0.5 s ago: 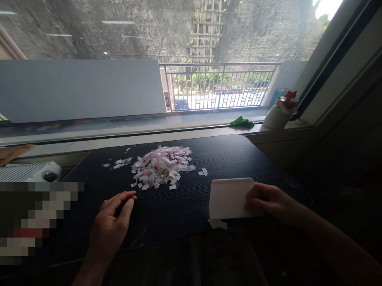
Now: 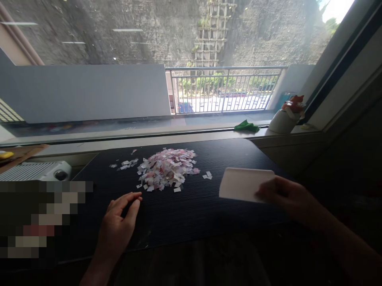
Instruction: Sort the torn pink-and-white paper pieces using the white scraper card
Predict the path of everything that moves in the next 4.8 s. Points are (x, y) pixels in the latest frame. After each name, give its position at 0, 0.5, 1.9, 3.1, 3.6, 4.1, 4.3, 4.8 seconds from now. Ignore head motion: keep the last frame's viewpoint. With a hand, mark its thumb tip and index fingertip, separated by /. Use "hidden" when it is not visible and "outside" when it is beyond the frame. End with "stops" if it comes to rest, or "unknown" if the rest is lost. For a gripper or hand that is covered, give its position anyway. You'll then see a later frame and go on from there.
white scraper card: (247, 185) (234, 173) (225, 172) (204, 179) (198, 182) (235, 189) (232, 190) (240, 207)
oblong white paper scrap: (209, 175) (212, 192) hidden hidden hidden hidden hidden hidden
tiny white paper scrap: (205, 176) (205, 176) (205, 187) hidden hidden hidden hidden hidden
square white paper scrap: (177, 189) (177, 189) (177, 189) (177, 189) (176, 195) (215, 212) (214, 212) (235, 248)
right hand: (255, 190)/(259, 192) (240, 174)/(243, 176) (233, 177)/(235, 176) (212, 183)/(215, 184) (207, 186)/(210, 187) (245, 191)/(249, 195) (241, 192)/(243, 192) (249, 203)/(245, 202)

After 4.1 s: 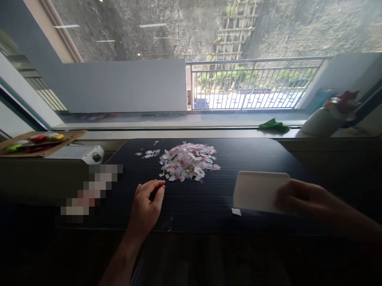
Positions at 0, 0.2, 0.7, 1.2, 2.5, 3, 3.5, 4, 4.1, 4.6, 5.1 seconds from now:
white scraper card: (261, 191) (257, 192) (266, 211) hidden (217, 198) (213, 210) (214, 208) (228, 159) (230, 162) (224, 168) (233, 165)
square white paper scrap: (236, 211) (235, 211) (258, 252) hidden hidden hidden hidden hidden hidden hidden hidden
left hand: (163, 188)/(165, 184) (163, 188)/(165, 184) (163, 188)/(164, 184) (163, 187)/(166, 184) (163, 187)/(167, 184) (163, 187)/(167, 184) (163, 187)/(167, 184) (172, 154)/(176, 152) (179, 154)/(184, 151) (192, 177)/(196, 173) (192, 175)/(196, 173)
right hand: (275, 195)/(277, 200) (268, 196)/(270, 196) (280, 209)/(271, 207) unknown

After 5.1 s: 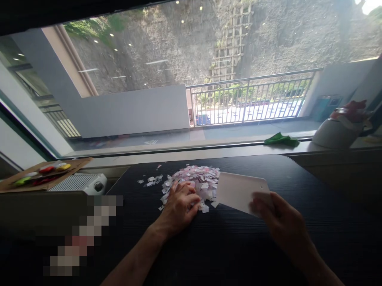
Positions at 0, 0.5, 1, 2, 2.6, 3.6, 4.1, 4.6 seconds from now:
white scraper card: (244, 193) (238, 195) (243, 193) (231, 205) (234, 203) (260, 206) (258, 209) (273, 214)
white paper scrap: hidden hidden hidden hidden (211, 219) (236, 228) (242, 236) (250, 236)
small white paper scrap: hidden hidden hidden hidden (203, 225) (203, 225) (234, 236) (235, 236)
left hand: (198, 205)/(203, 203) (198, 205)/(201, 201) (196, 197)/(198, 199) (192, 190)/(196, 187) (182, 184)/(187, 182) (178, 183)/(182, 181) stops
right hand: (254, 199)/(250, 198) (251, 201)/(247, 199) (254, 199)/(250, 197) (245, 212)/(240, 209) (249, 210)/(248, 210) (275, 209)/(272, 210) (274, 213)/(272, 214) (288, 224)/(285, 213)

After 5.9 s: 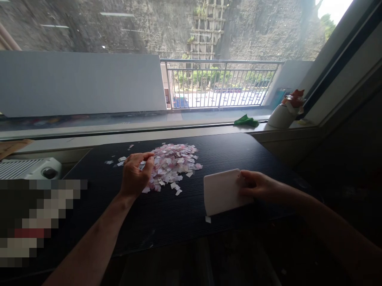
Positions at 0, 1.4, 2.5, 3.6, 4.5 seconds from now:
white scraper card: (227, 191) (211, 172) (229, 179) (244, 179) (238, 173)
white paper scrap: hidden (174, 186) (207, 198) (214, 194) (217, 193)
small white paper scrap: hidden hidden (189, 175) (217, 187) (225, 190)
right hand: (238, 195)/(235, 187) (219, 178)/(222, 173) (235, 182)/(238, 178) (254, 181)/(256, 178) (252, 179)/(254, 176)

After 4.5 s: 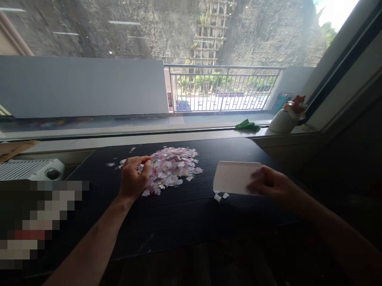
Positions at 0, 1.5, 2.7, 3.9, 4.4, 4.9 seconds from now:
white scraper card: (238, 178) (254, 213) (213, 172) (210, 186) (230, 183) (234, 176)
square white paper scrap: hidden hidden (188, 192) (188, 206) (213, 201) (225, 204)
right hand: (253, 185)/(255, 182) (269, 216)/(263, 209) (221, 179)/(222, 178) (225, 182)/(224, 183) (243, 179)/(240, 181) (242, 176)/(241, 170)

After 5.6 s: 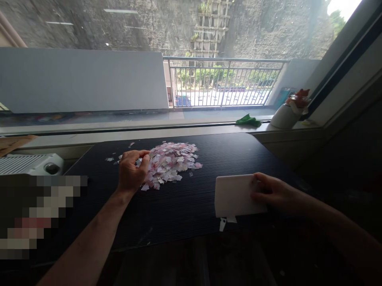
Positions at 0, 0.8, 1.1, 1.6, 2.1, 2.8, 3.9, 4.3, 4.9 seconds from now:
white scraper card: (239, 195) (221, 170) (215, 162) (215, 176) (220, 185) (208, 213) (228, 190) (226, 202) (210, 207)
translucent pinkish scrap: (191, 174) (191, 174) (191, 174) (186, 187) (187, 192) (183, 192) (185, 201) (185, 201) (175, 217)

